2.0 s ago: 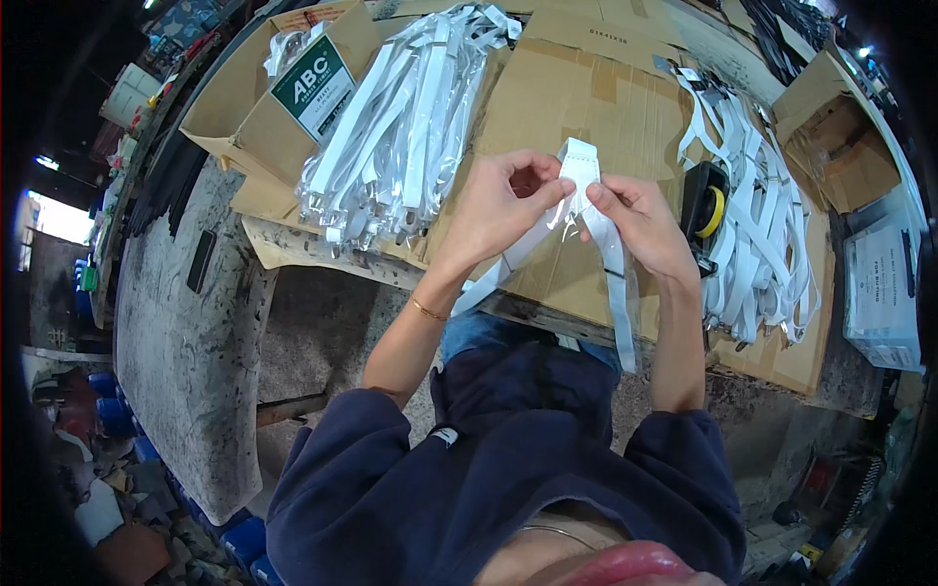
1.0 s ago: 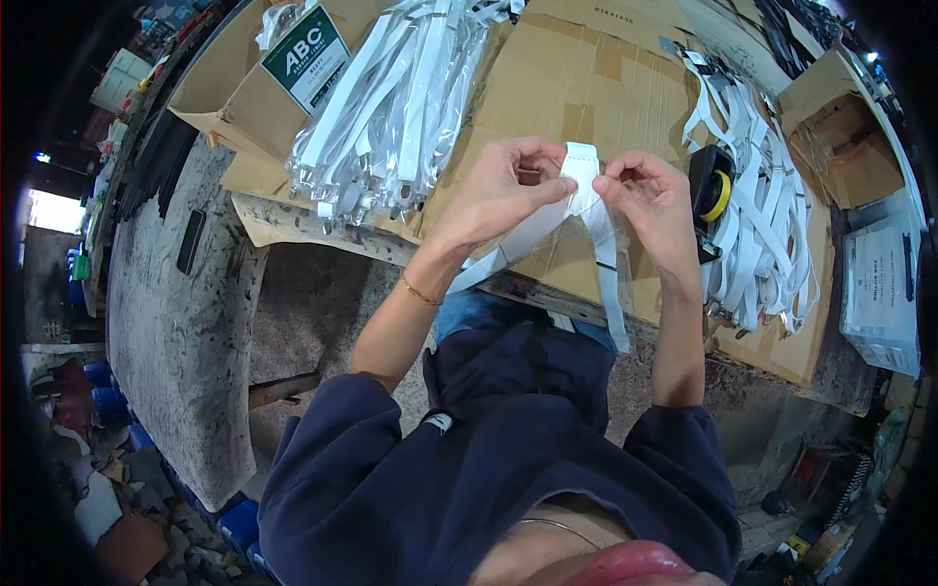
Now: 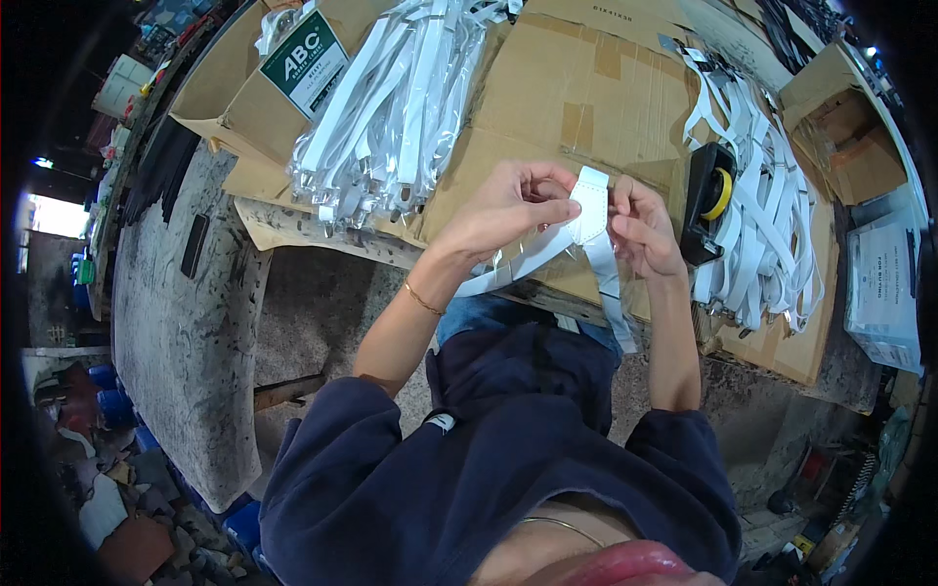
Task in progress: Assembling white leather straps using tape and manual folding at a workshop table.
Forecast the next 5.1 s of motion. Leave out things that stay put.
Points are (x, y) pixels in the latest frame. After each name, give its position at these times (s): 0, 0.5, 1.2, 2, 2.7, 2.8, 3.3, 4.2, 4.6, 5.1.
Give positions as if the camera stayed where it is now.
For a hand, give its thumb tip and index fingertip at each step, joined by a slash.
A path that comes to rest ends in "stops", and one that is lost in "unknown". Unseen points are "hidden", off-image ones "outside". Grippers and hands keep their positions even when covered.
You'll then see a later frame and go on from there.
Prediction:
left hand: (574, 214)/(578, 197) (567, 211)/(569, 197) (571, 208)/(570, 197) (553, 223)/(549, 215) (561, 203)/(552, 204) (563, 209)/(553, 207) (564, 202)/(564, 186) (574, 214)/(562, 221) (577, 207)/(569, 214) (582, 203)/(574, 207)
right hand: (615, 223)/(626, 214) (612, 248)/(614, 225) (598, 216)/(597, 200) (602, 197)/(602, 193) (600, 202)/(603, 200) (600, 204)/(602, 202) (594, 200)/(597, 197) (596, 224)/(599, 210) (586, 213)/(599, 199) (588, 200)/(594, 197)

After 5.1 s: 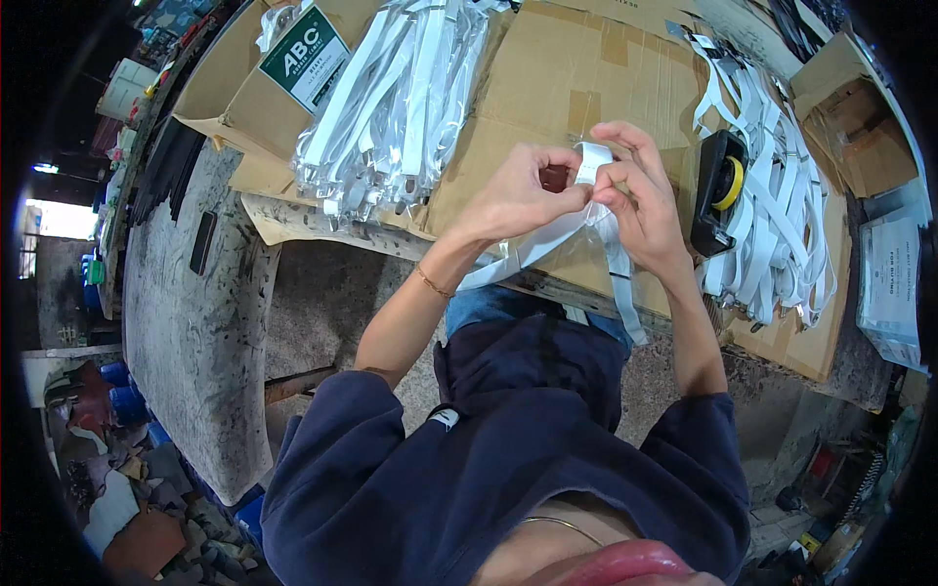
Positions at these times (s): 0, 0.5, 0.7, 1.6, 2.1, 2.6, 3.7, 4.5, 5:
white Y-shaped suspender strap in clear plastic sleeve: (594, 212) (594, 208) (599, 208) (587, 205) (577, 209) (574, 200) (569, 222) (558, 242) (479, 247)
left hand: (589, 192)/(581, 197) (593, 186)/(590, 179) (600, 189)/(599, 180) (592, 183)/(593, 166) (585, 178)/(588, 163) (592, 163)/(594, 155) (555, 197)/(587, 192) (534, 220)/(551, 222) (420, 223)/(435, 227)
right hand: (595, 189)/(601, 186) (595, 179)/(596, 174) (604, 169)/(604, 135) (606, 188)/(611, 186) (596, 192)/(601, 189) (595, 199)/(598, 180) (584, 211)/(615, 180) (564, 243)/(569, 200) (725, 226)/(724, 229)

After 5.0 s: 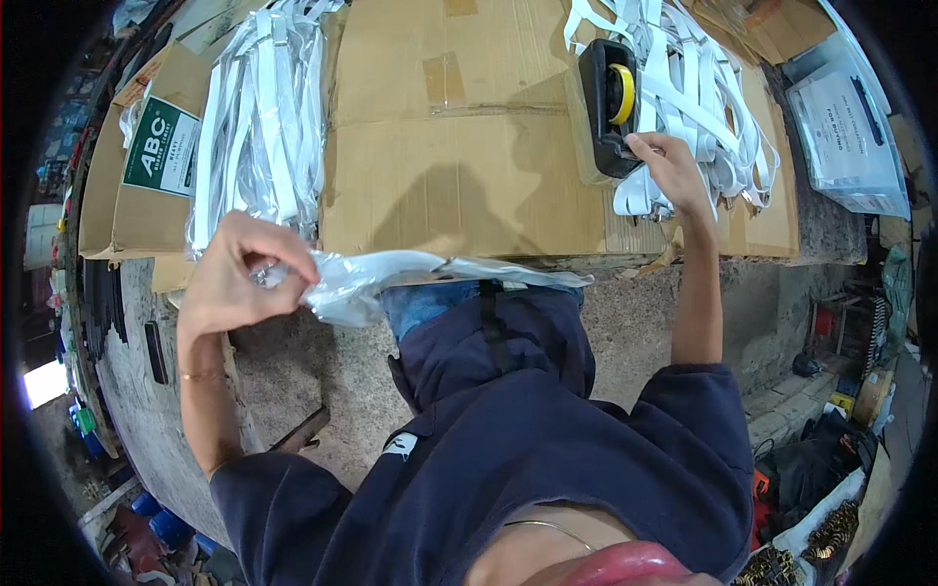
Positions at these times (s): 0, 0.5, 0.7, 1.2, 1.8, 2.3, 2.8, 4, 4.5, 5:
white Y-shaped suspender strap in clear plastic sleeve: (359, 278) (359, 332) (362, 333) (347, 352) (217, 486) (296, 421) (288, 394) (294, 371) stops
left hand: (295, 282)/(308, 280) (302, 360)/(312, 351) (309, 361)/(317, 352) (283, 379)/(284, 373) (212, 509)/(212, 503) (299, 429)/(295, 421) (304, 409)/(300, 401) (319, 389)/(309, 382) (296, 395)/(290, 387) (291, 392)/(284, 378)
right hand: (629, 138)/(630, 139) (644, 133)/(639, 135) (638, 162)/(637, 155) (630, 189)/(639, 151) (384, 322)/(372, 301) (301, 418)/(296, 408) (300, 392)/(298, 386) (322, 370)/(302, 358) (316, 366)/(304, 352) (315, 375)/(306, 367)

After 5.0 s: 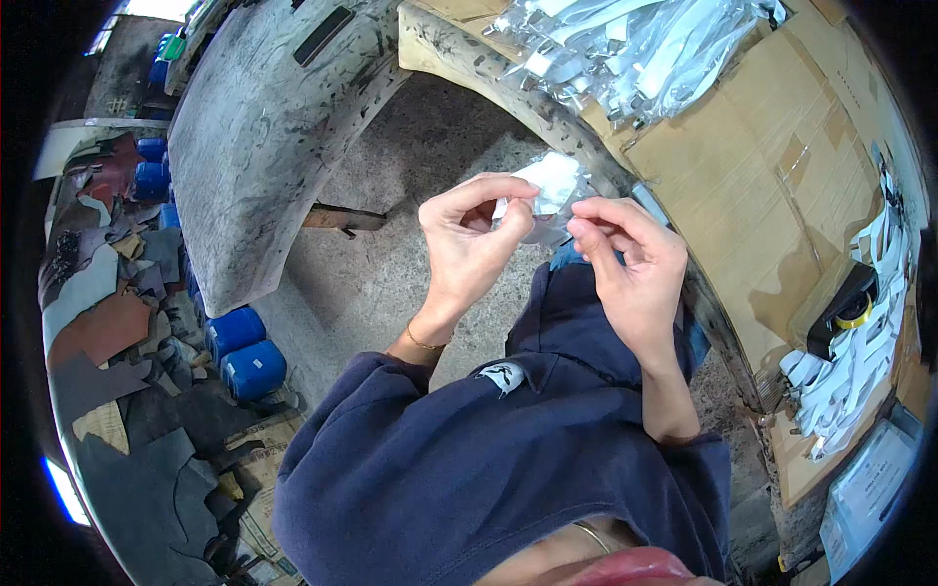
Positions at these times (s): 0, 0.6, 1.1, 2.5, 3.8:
white Y-shaped suspender strap in clear plastic sleeve: (553, 188) (554, 184) (560, 177) (572, 181) (610, 186)
left hand: (519, 203)/(532, 187) (518, 209)/(528, 194) (537, 213)/(543, 200) (548, 211)/(557, 197) (621, 169)/(603, 102)
right hand: (578, 224)/(580, 209) (578, 230)/(581, 206) (576, 222)/(582, 215) (590, 217)/(579, 224) (635, 175)/(634, 154)

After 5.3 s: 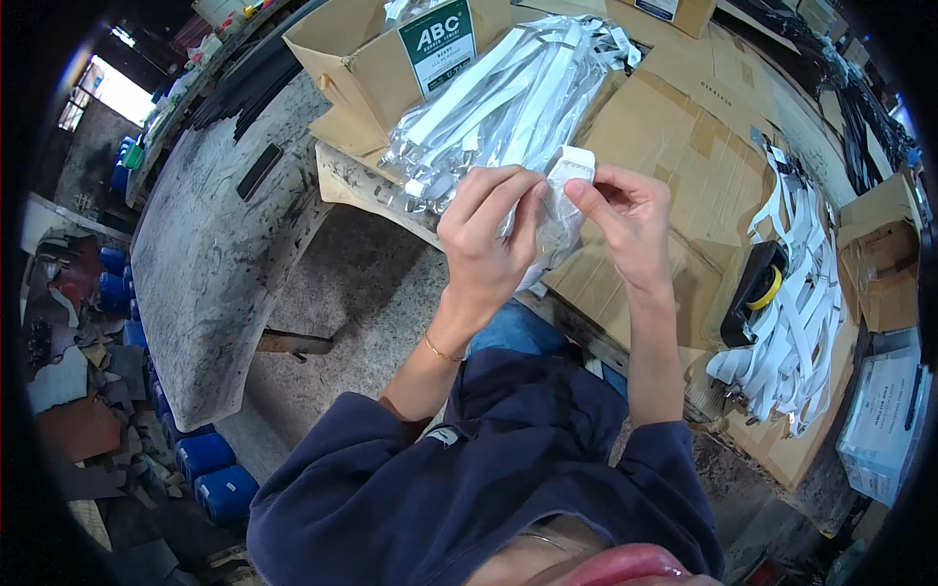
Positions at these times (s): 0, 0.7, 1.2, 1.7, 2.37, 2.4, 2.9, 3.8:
white Y-shaped suspender strap in clear plastic sleeve: (558, 205) (566, 220) (598, 213) (817, 23) (760, 84) (759, 86) (733, 94) (719, 106)
left hand: (536, 188)/(529, 177) (564, 202)/(556, 195) (599, 162)/(599, 158) unknown
right hand: (567, 186)/(565, 184) (579, 187)/(567, 182) (707, 33)/(633, 28) unknown

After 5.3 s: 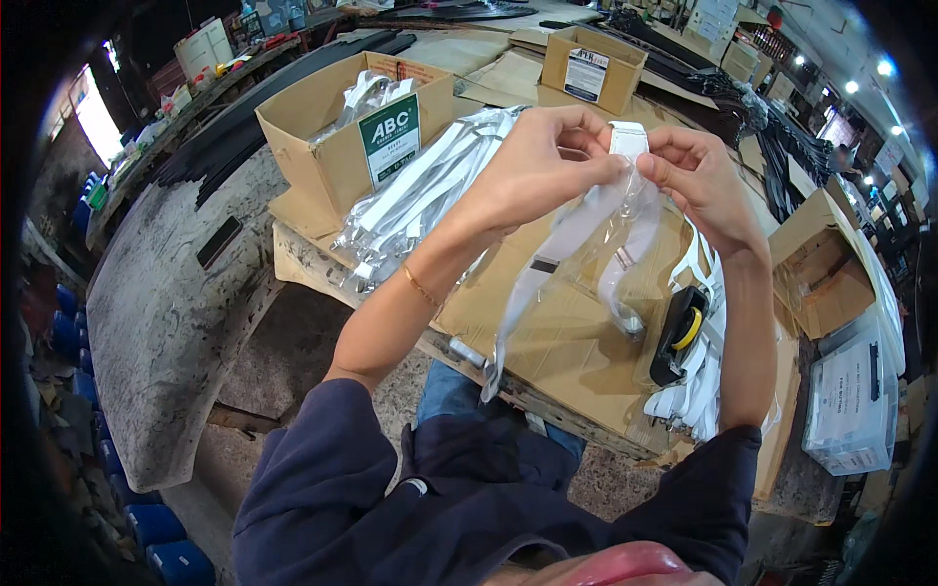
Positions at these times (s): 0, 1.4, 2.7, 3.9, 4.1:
white Y-shaped suspender strap in clear plastic sleeve: (616, 193) (639, 162) (629, 159) (624, 168) (626, 177)
left hand: (623, 175)/(604, 158) (603, 219)/(598, 222) (646, 124)/(621, 110) (634, 137)/(608, 126) (640, 151)/(607, 139)
right hand: (636, 165)/(626, 156) (666, 122)/(693, 99) (651, 110)/(670, 77) (649, 131)/(647, 108) (647, 142)/(655, 107)

